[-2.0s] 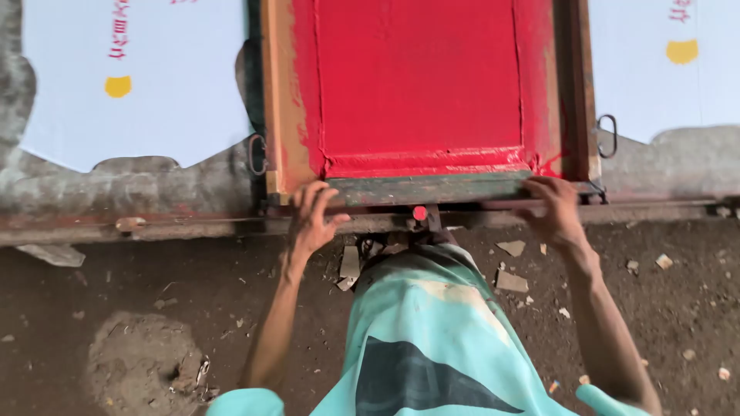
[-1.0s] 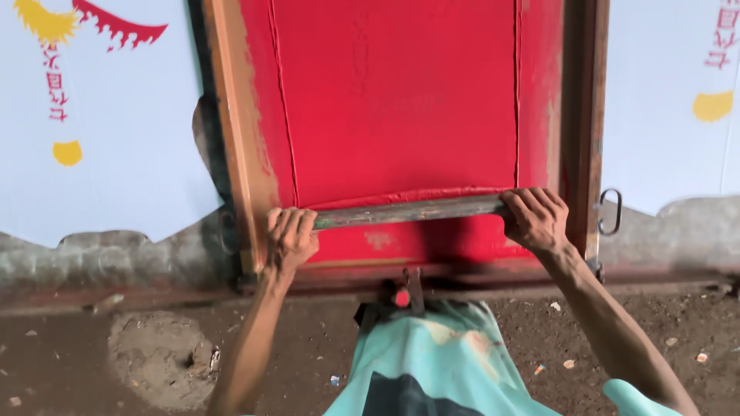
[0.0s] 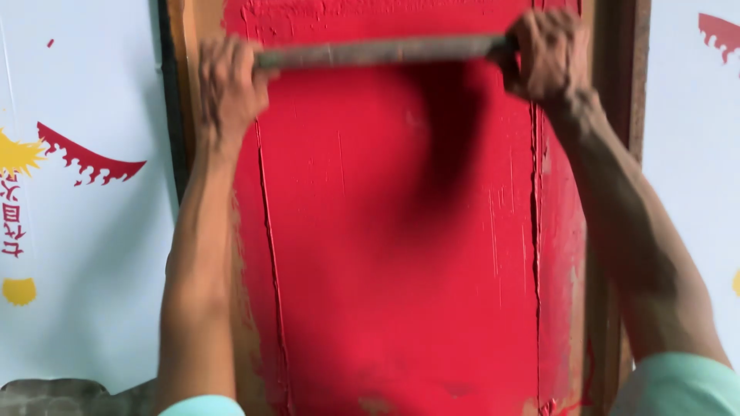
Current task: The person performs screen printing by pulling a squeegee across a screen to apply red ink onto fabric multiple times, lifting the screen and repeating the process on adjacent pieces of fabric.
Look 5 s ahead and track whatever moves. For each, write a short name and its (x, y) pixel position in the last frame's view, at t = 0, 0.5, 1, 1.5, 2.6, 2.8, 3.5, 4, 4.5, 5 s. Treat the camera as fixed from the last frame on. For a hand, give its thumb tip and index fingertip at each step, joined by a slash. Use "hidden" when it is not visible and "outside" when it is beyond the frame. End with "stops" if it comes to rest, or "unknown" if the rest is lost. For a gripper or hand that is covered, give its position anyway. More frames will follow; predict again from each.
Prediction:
long dark wooden squeegee: (384, 53) (412, 394) (412, 33) (391, 13) outside outside outside outside outside outside
wooden printing screen with red ink: (402, 196) (402, 196) (402, 196) (402, 196) (402, 196) (402, 196) (422, 403) outside outside (397, 388)
left hand: (273, 64)/(256, 64) (289, 353)/(291, 339) (280, 48)/(268, 50) (295, 47)/(266, 46) outside outside outside outside outside (192, 406)/(190, 405)
right hand: (506, 45)/(519, 41) (529, 365)/(531, 354) (512, 32)/(537, 34) (496, 35)/(536, 35) outside outside outside outside outside outside/(630, 407)

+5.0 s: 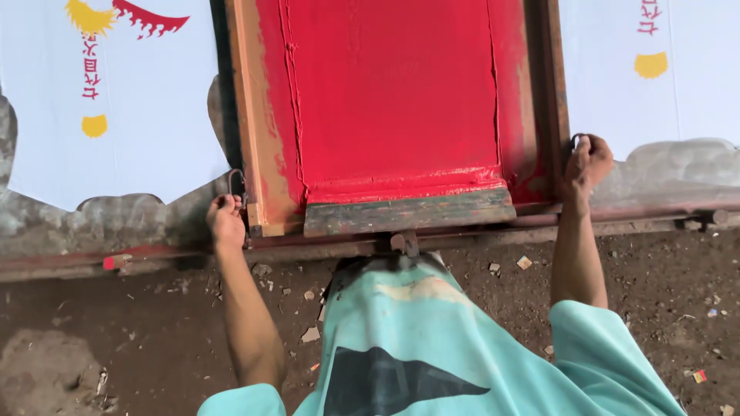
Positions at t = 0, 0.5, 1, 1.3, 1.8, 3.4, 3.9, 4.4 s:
long dark wooden squeegee: (409, 213) (423, 177) (429, 186) (429, 186) (429, 186) (405, 82) outside outside
wooden printing screen with red ink: (395, 98) (406, 77) (409, 69) (415, 62) (404, 138) stops
left hand: (231, 193)/(228, 193) (263, 172)/(242, 165) (267, 180)/(243, 176) (274, 180)/(251, 177) (321, 190)/(296, 177) (324, 115)/(316, 105) unknown
right hand: (588, 137)/(582, 134) (569, 150)/(601, 132) (570, 162)/(587, 150) (578, 182)/(611, 170) (564, 188)/(616, 183) (487, 89)/(497, 84) unknown

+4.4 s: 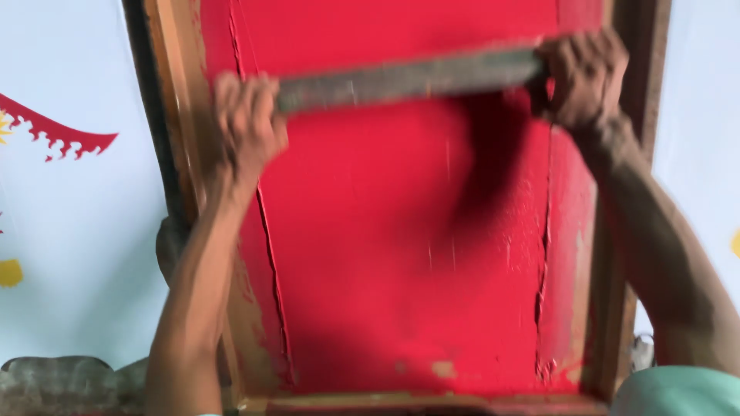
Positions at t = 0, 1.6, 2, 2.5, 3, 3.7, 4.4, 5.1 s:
long dark wooden squeegee: (410, 80) (404, 67) (416, 326) outside outside outside outside (456, 405)
wooden printing screen with red ink: (405, 173) (405, 173) (405, 173) (405, 173) (373, 385) (287, 387) (444, 382) (455, 311)
left hand: (272, 101)/(274, 81) (295, 89)/(257, 87) (319, 351)/(294, 333) outside outside outside outside (223, 353)/(215, 348)
right hand: (531, 82)/(546, 53) (530, 39)/(562, 15) (510, 319)/(539, 317) outside outside (603, 369)/(582, 358) outside/(698, 407) (677, 396)/(713, 394)

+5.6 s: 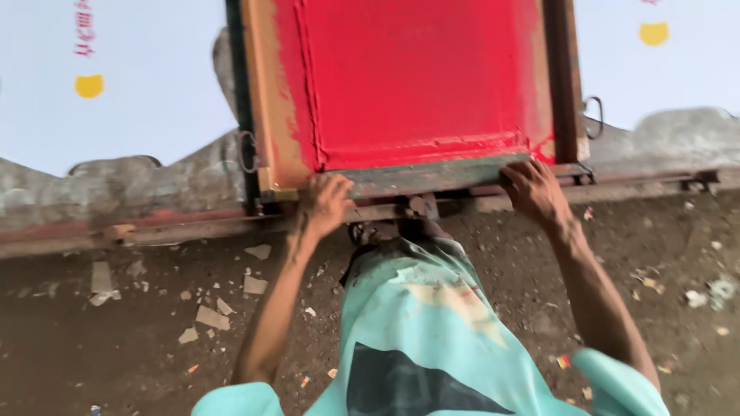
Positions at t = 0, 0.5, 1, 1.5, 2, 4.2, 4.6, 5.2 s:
long dark wooden squeegee: (423, 177) (409, 164) (387, 208) outside outside hidden outside (395, 223)
left hand: (352, 202)/(348, 185) (330, 176)/(316, 170) (306, 209)/(297, 200) outside outside unknown
right hand: (504, 185)/(505, 169) (493, 156)/(499, 149) (464, 208)/(473, 203) outside unknown

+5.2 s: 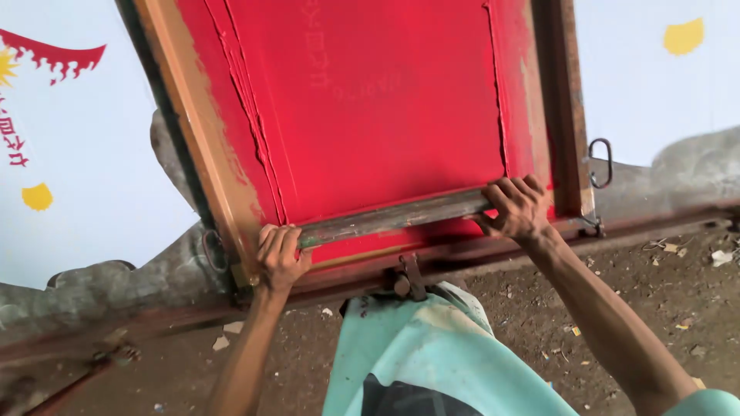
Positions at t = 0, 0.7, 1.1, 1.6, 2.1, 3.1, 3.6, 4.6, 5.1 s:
long dark wooden squeegee: (393, 218) (393, 285) (368, 260) (426, 259) (433, 236) (411, 211) (402, 181) (386, 204) outside
wooden printing screen with red ink: (370, 121) (370, 121) (305, 109) (384, 140) (413, 126) (375, 98) stops
left hand: (315, 236)/(296, 226) (302, 288)/(282, 277) (137, 238)/(146, 245) (135, 249)/(152, 245) (190, 218)/(187, 220) (320, 246)/(304, 231) (316, 205)/(301, 200) (286, 225)/(283, 214) outside
right hand: (464, 208)/(486, 191) (482, 271)/(498, 247) (543, 155)/(542, 159) (725, 116)/(698, 124) (685, 109)/(665, 119) (514, 207)/(519, 182) (499, 167)/(511, 156) (486, 195)/(482, 175) outside

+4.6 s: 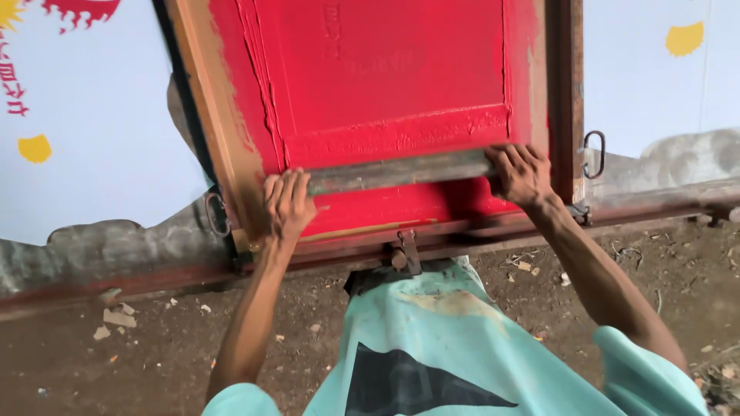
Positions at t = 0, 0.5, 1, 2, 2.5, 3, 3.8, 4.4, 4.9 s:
long dark wooden squeegee: (400, 172) outside outside outside outside outside (412, 211) (417, 236) (389, 227)
wooden printing screen with red ink: (387, 110) (387, 110) (387, 110) (387, 110) (387, 110) (387, 110) (387, 110) (387, 110) (357, 84)
left hand: (305, 186)/(304, 174) outside outside outside unknown
right hand: (493, 171)/(491, 151) outside outside outside unknown

